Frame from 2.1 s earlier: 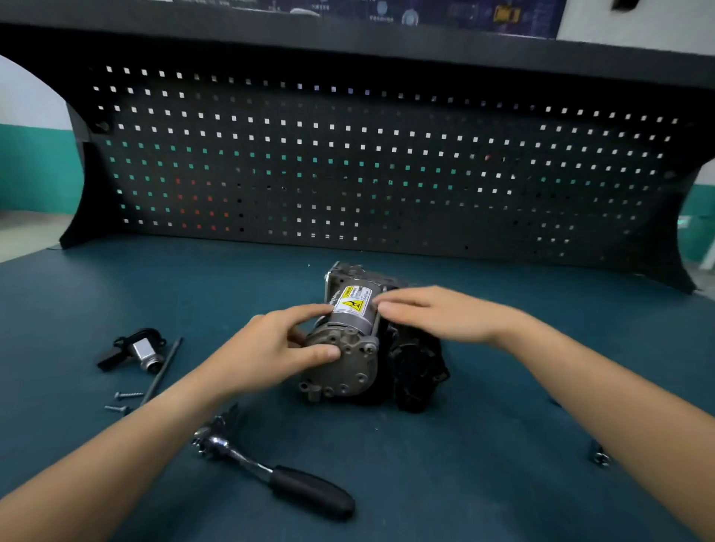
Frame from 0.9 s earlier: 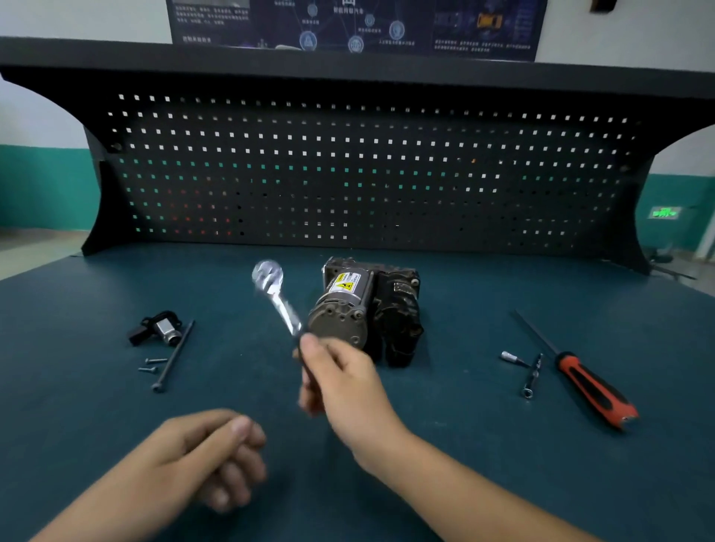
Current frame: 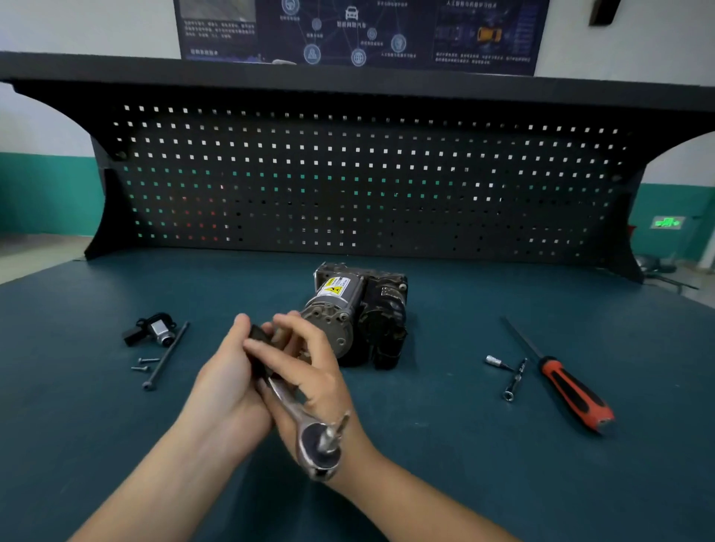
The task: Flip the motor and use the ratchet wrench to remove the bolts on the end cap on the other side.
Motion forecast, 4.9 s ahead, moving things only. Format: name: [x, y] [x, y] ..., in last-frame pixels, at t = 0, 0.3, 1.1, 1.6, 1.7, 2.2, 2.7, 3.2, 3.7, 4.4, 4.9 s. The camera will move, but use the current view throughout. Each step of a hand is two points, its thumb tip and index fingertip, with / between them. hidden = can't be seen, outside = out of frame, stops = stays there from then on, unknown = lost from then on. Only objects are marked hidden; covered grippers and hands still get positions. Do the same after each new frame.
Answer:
ratchet wrench with black handle: [277, 386] [256, 311] [274, 317] [281, 317] [280, 316] [277, 315] [288, 299] [388, 302] [279, 307] [296, 283] [328, 282]
left hand: [247, 306]/[282, 315] [218, 246]/[238, 258] [237, 252]/[248, 280] [245, 250]/[255, 280] [242, 249]/[254, 280] [236, 250]/[250, 280] [262, 241]/[271, 266] [431, 275]/[412, 282] [230, 265]/[256, 283] [302, 262]/[306, 286] [344, 297]/[344, 305]
right hand: [254, 354]/[249, 321] [318, 358]/[320, 332] [336, 321]/[316, 328] [338, 328]/[326, 338] [338, 329]/[326, 337] [337, 324]/[325, 335] [341, 320]/[330, 329] [373, 324]/[370, 331] [336, 323]/[323, 326] [338, 326]/[320, 327] [334, 327]/[327, 324]

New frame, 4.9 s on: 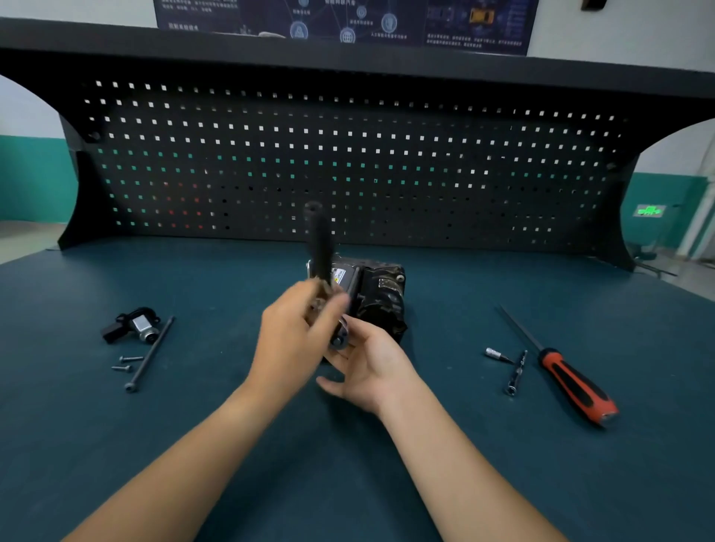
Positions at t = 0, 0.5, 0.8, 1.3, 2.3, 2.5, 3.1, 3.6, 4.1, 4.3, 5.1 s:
ratchet wrench with black handle: [324, 275] [274, 291] [310, 278] [288, 277] [355, 307] [290, 279] [299, 282] [371, 316] [323, 282] [359, 308] [291, 279]
left hand: [342, 291]/[341, 299] [288, 293]/[301, 314] [331, 296]/[317, 306] [312, 289]/[306, 316] [350, 316]/[340, 319] [309, 289]/[297, 314] [318, 300]/[319, 312] [351, 334]/[348, 326] [342, 310]/[329, 316] [349, 320]/[336, 322] [321, 295]/[307, 308]

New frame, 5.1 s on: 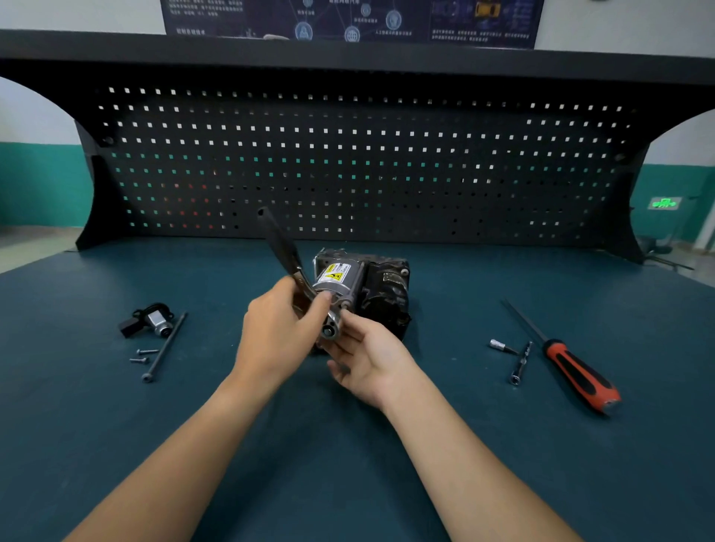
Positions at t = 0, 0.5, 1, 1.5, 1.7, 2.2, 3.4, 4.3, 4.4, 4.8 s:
ratchet wrench with black handle: [297, 273] [287, 274] [352, 292] [356, 295] [290, 274] [337, 282] [335, 280] [277, 293] [287, 282] [284, 280]
left hand: [326, 287]/[313, 300] [318, 287]/[313, 301] [343, 308]/[331, 313] [351, 314]/[339, 315] [317, 290]/[311, 303] [341, 304]/[333, 309] [334, 299]/[340, 303] [309, 293]/[316, 298] [324, 296]/[330, 300] [311, 289]/[319, 298]

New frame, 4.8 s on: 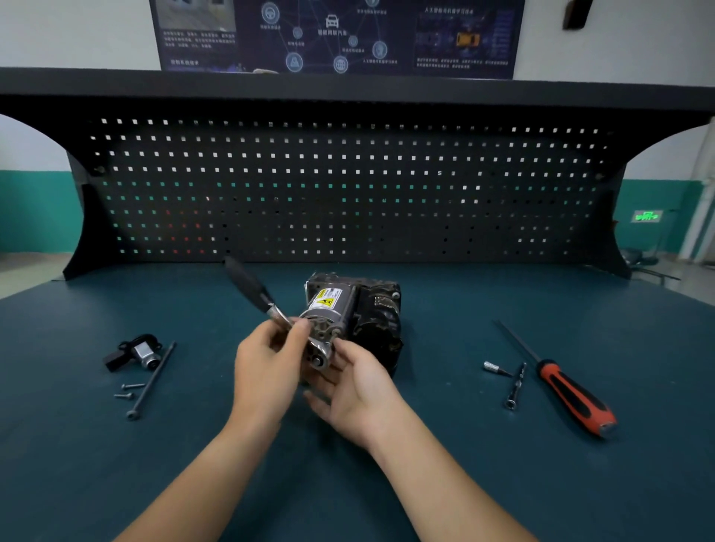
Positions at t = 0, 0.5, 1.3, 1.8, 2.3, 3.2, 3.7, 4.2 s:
ratchet wrench with black handle: [274, 310] [279, 308] [282, 310] [270, 314] [268, 311] [348, 336] [301, 311] [267, 319]
left hand: [301, 318]/[309, 327] [310, 320]/[306, 335] [315, 325]/[310, 337] [304, 322]/[306, 329] [297, 317]/[302, 325] [342, 350]/[342, 347] [324, 327]/[321, 333] [301, 320]/[285, 313]

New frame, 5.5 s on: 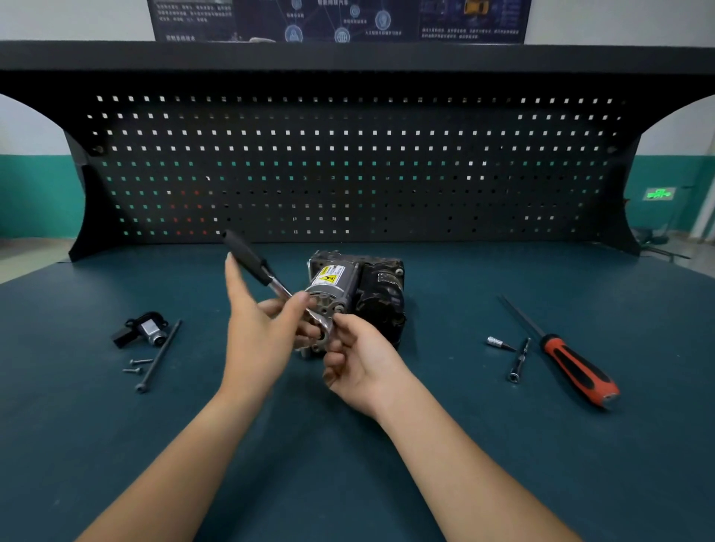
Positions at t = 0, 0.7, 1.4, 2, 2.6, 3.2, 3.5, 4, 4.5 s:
ratchet wrench with black handle: [274, 284] [283, 280] [324, 288] [294, 278] [305, 280] [302, 281] [335, 292] [357, 301] [309, 283]
left hand: [303, 290]/[231, 239] [316, 295]/[245, 228] [345, 315]/[323, 243] [315, 296]/[265, 235] [319, 298]/[283, 237] [318, 300]/[285, 240] [330, 303]/[313, 244] [348, 317]/[371, 262] [331, 306]/[315, 243]
right hand: [331, 317]/[333, 328] [334, 318]/[341, 331] [335, 323]/[347, 334] [334, 320]/[349, 334] [332, 321]/[342, 333] [333, 320]/[344, 334] stops

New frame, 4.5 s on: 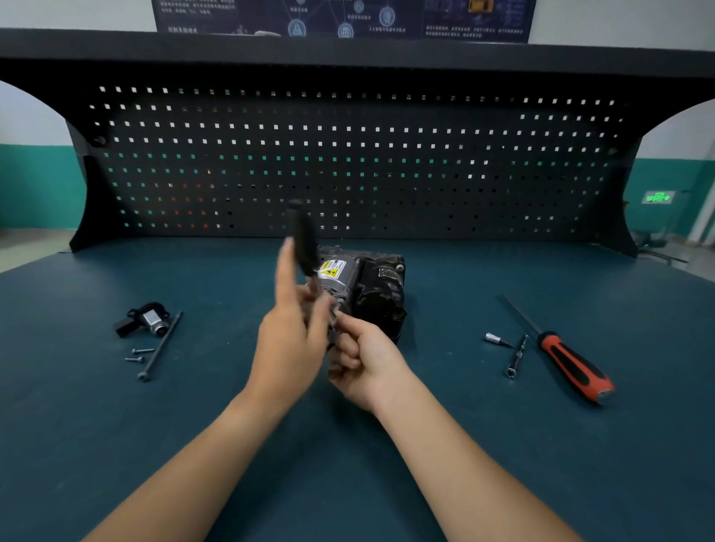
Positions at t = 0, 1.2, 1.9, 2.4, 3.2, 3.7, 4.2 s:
ratchet wrench with black handle: [312, 275] [280, 276] [346, 293] [265, 288] [267, 290] [309, 276] [311, 271]
left hand: [333, 298]/[320, 236] [306, 290]/[276, 238] [345, 312]/[354, 249] [286, 298]/[233, 249] [295, 298]/[233, 253] [326, 300]/[310, 245] [320, 296]/[304, 236]
right hand: [333, 316]/[345, 331] [333, 309]/[340, 328] [336, 320]/[346, 333] [326, 320]/[333, 330] [333, 313]/[341, 325] [338, 310]/[340, 332] [325, 305]/[326, 318]

